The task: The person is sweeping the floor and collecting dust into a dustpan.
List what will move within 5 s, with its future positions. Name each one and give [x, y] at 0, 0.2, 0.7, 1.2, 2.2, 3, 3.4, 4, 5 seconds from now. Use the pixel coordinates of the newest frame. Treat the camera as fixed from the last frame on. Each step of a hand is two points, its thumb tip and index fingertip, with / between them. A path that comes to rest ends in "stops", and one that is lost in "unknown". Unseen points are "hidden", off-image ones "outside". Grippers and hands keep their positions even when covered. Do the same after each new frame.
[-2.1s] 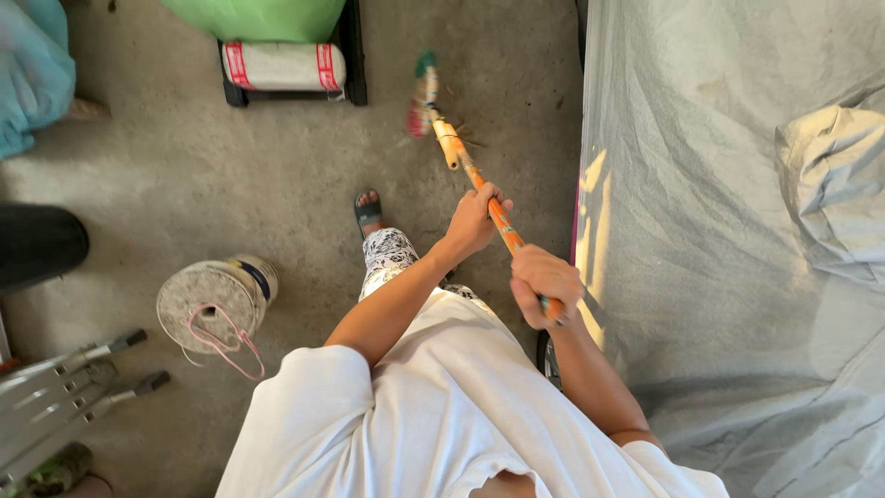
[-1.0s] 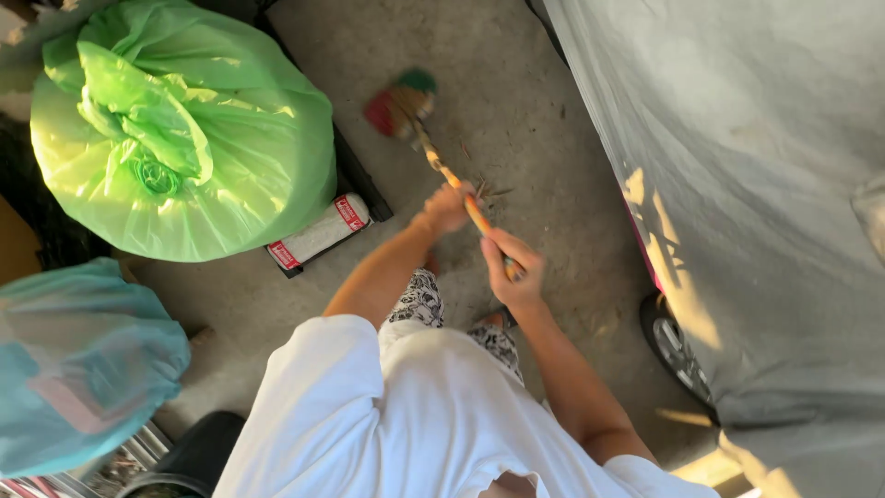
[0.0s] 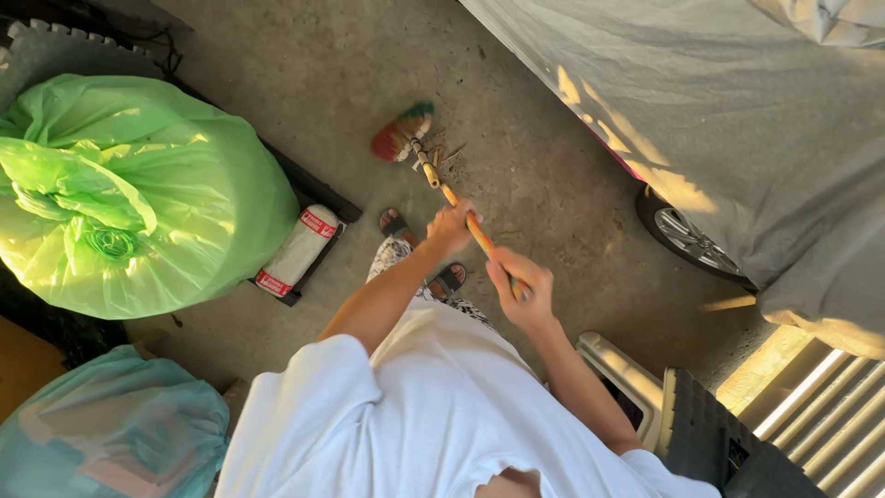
red and green broom with wooden handle: [447, 192] [424, 167] [312, 5] [451, 30] [619, 259] [621, 253] [613, 262] [530, 249] [516, 283]
left hand: [481, 222]/[474, 220] [472, 204]/[461, 201] [362, 64]/[357, 48] [461, 115]/[468, 99] [597, 306]/[584, 295] [574, 309]/[566, 299] [579, 293]/[574, 283] [517, 286]/[504, 278] [522, 334]/[507, 320]
right hand: [493, 263]/[494, 264] [483, 271]/[481, 273] [371, 56]/[371, 51] [487, 114]/[482, 115] [616, 338]/[619, 339] [592, 346]/[600, 349] [585, 277]/[583, 286] [523, 317]/[526, 327] [526, 397]/[524, 420]

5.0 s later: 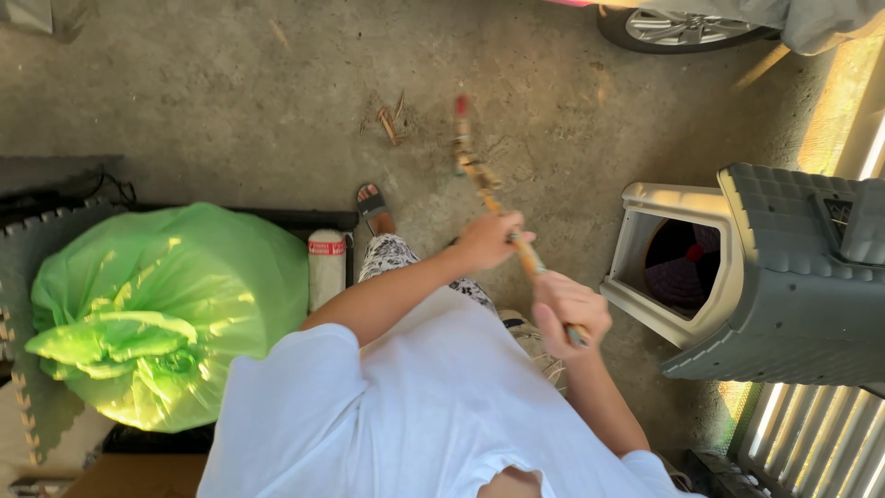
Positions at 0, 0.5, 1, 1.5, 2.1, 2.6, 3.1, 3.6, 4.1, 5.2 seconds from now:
red and green broom with wooden handle: [489, 199] [455, 108] [325, 91] [414, 160] [533, 226] [495, 261] [450, 268] [480, 149] [405, 145] [306, 114]
left hand: [532, 238]/[513, 235] [479, 150]/[472, 138] [396, 132]/[382, 132] [467, 172]/[451, 172] [544, 231]/[539, 224] [527, 250]/[509, 245] [475, 227]/[460, 237] [492, 124]/[482, 128] [435, 122]/[419, 123] [365, 100]/[359, 95]
right hand: [543, 299]/[554, 319] [438, 151]/[445, 162] [352, 237]/[362, 212] [478, 235]/[493, 228] [531, 296]/[562, 292] [574, 358]/[584, 349] [493, 190]/[519, 195] [546, 95]/[570, 97] [499, 85]/[504, 100] [314, 113]/[326, 107]

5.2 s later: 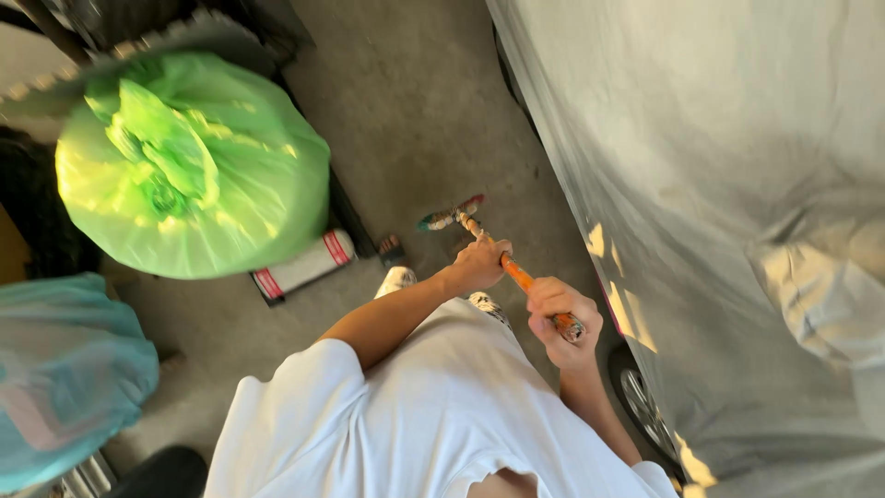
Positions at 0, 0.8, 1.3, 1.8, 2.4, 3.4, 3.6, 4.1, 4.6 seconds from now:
red and green broom with wooden handle: [492, 250] [470, 67] outside outside outside [406, 95] [405, 135] [425, 201] [455, 220]
long-handled metal dustpan: hidden outside outside outside outside outside [445, 56] [481, 167] [470, 196]
left hand: [508, 262]/[508, 254] [447, 29]/[454, 18] outside outside outside outside outside [484, 119]/[482, 113] [479, 169]/[482, 167]
right hand: [538, 312]/[541, 311] [466, 92]/[470, 97] outside outside outside [387, 85]/[405, 89] [385, 117]/[405, 129] [417, 182]/[430, 207] [451, 207]/[454, 223]

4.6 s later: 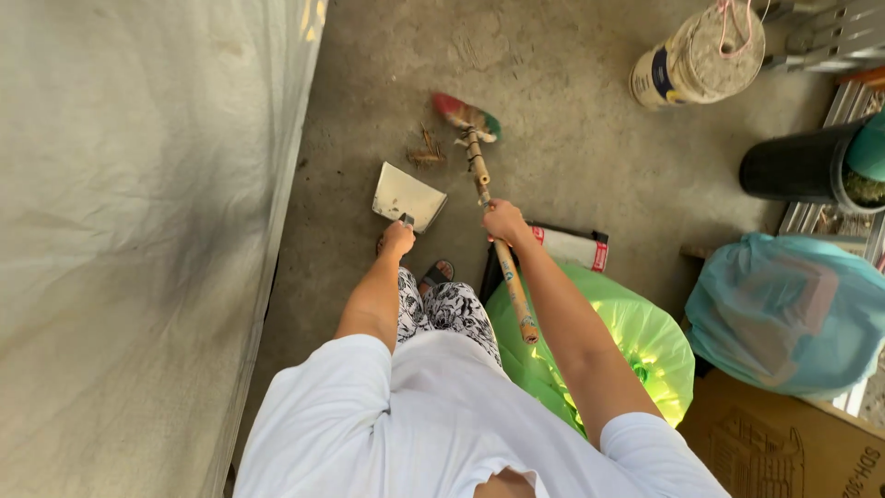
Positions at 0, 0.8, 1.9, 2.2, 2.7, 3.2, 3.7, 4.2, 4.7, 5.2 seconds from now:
red and green broom with wooden handle: [488, 205] [499, 227] [422, 296] [460, 274] [422, 340] [400, 298] [418, 351] [397, 429] [364, 420] [351, 413]
long-handled metal dustpan: [408, 199] [408, 203] [380, 223] [378, 223] [374, 233] [364, 255] [356, 272] [347, 299] [332, 322] [320, 335]
left hand: [410, 225]/[402, 223] [403, 240]/[400, 244] [374, 270]/[373, 273] [368, 279]/[368, 282] [363, 291]/[361, 291] [352, 312]/[348, 314] [352, 336]/[353, 340] [338, 370]/[335, 370] [320, 400]/[321, 403] [303, 421]/[305, 421]
right hand: [486, 219]/[488, 202] [501, 245]/[498, 229] [427, 322]/[425, 303] [465, 304]/[467, 287] [429, 367]/[426, 342] [400, 317]/[402, 303] [427, 379]/[427, 355] [406, 459]/[404, 430] [374, 449]/[376, 429] [355, 443]/[359, 418]

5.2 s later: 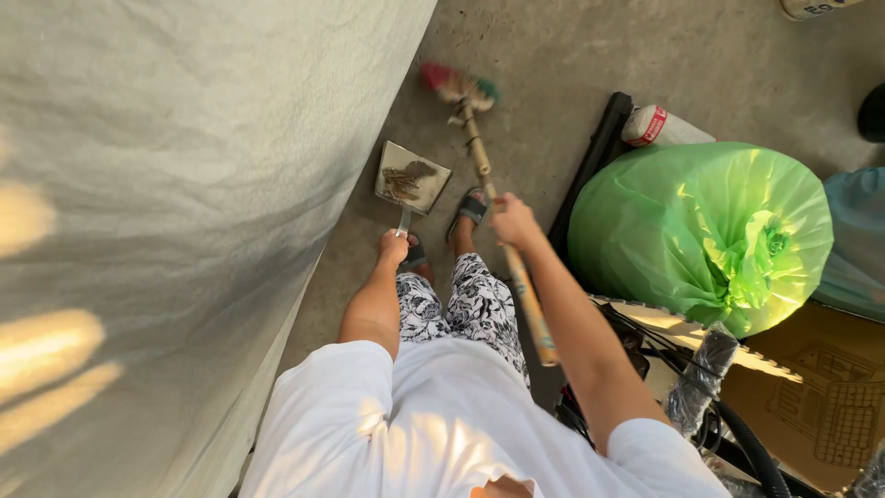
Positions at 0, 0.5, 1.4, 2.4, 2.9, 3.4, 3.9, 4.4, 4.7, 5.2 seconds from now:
red and green broom with wooden handle: [491, 194] [521, 262] [543, 270] [420, 370] [425, 444] [415, 361] [400, 497] outside outside outside
long-handled metal dustpan: [411, 178] [406, 193] [392, 246] [342, 302] [333, 323] [334, 343] [319, 373] [306, 410] [302, 437] [275, 479]
left hand: [406, 231]/[405, 235] [395, 243]/[390, 246] [380, 294]/[375, 295] [339, 350]/[336, 352] [328, 370]/[326, 371] [331, 394]/[331, 394] [322, 419]/[321, 419] [309, 455]/[308, 453] [296, 482]/[293, 479] outside
right hand: [492, 223]/[495, 206] [527, 290]/[527, 269] [537, 288]/[541, 272] [422, 394]/[428, 373] [434, 478]/[438, 453] [409, 380]/[417, 365] outside outside outside outside

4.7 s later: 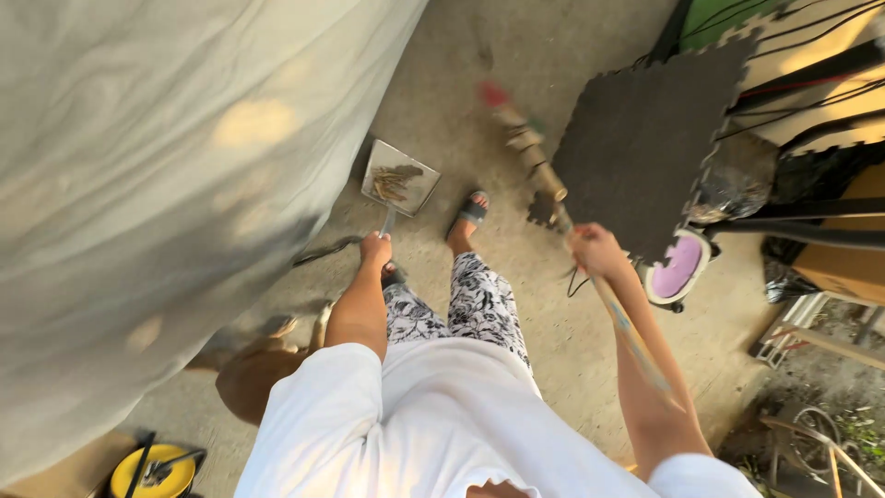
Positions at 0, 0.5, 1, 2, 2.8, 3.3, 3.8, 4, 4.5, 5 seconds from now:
red and green broom with wooden handle: [564, 221] [464, 311] [441, 248] [393, 398] [437, 365] [401, 338] [312, 463] [325, 471] [309, 444] [320, 464]
long-handled metal dustpan: [400, 178] [361, 230] [337, 257] [300, 318] [315, 313] [302, 319] [236, 411] [227, 421] [248, 438] [262, 411]
left hand: [388, 230]/[381, 234] [353, 279]/[346, 277] [325, 308]/[320, 310] [283, 369]/[279, 367] [296, 366]/[295, 365] [308, 369]/[307, 369] [243, 455]/[243, 455] [237, 466]/[239, 467] outside [249, 459]/[250, 456]
right hand: [568, 240]/[571, 232] [474, 323]/[470, 308] [448, 265]/[444, 257] [401, 410]/[404, 393] [437, 385]/[448, 364] [403, 354]/[411, 335] [318, 469]/[320, 455] [335, 491]/[339, 463] [307, 450]/[313, 431] [324, 473]/[322, 449]

